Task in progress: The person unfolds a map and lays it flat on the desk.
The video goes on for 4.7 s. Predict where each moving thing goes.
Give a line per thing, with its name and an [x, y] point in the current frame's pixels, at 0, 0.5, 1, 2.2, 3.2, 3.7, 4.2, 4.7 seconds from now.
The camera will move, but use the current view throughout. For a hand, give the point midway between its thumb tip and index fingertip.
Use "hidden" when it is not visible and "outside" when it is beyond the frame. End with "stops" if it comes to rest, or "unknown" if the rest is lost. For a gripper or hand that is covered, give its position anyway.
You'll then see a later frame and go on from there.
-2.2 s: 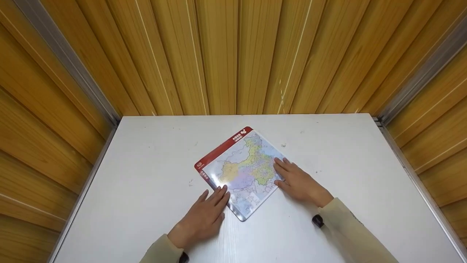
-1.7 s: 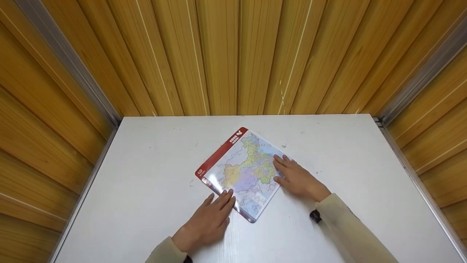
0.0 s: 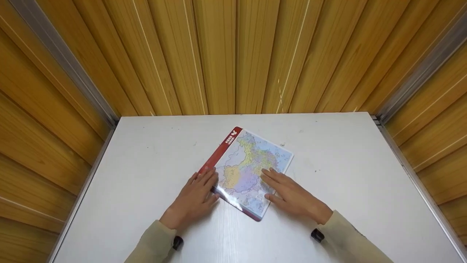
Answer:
left hand: [222, 187] [217, 177] [212, 171] [211, 174] [215, 183] stops
right hand: [268, 187] [261, 202] unknown

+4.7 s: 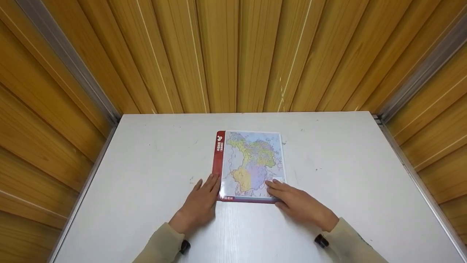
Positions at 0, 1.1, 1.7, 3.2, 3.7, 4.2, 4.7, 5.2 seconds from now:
folding laminated map of China: [249, 166] [249, 166] [251, 165] [254, 163] [258, 160] [253, 163] [254, 162] [248, 164]
left hand: [225, 190] [223, 190] [222, 191] [225, 190] [224, 190] [219, 195] [216, 196] [209, 201]
right hand: [275, 198] [275, 199] [275, 198] [284, 182] [295, 176] [296, 174] [308, 173] [308, 172]

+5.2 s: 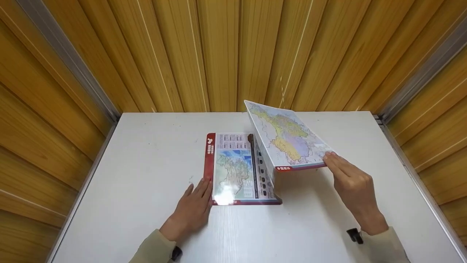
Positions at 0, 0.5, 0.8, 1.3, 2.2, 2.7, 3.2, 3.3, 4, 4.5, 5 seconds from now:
folding laminated map of China: [265, 156] [260, 156] [266, 155] [275, 155] [290, 157] [297, 159] [302, 165] [301, 166] [298, 166] [298, 165] [296, 162]
left hand: [217, 194] [208, 197] stops
right hand: [333, 165] [333, 165] [341, 165] [354, 168] [379, 175] [394, 182] [405, 191] [405, 191] [411, 191] [411, 189] [409, 187]

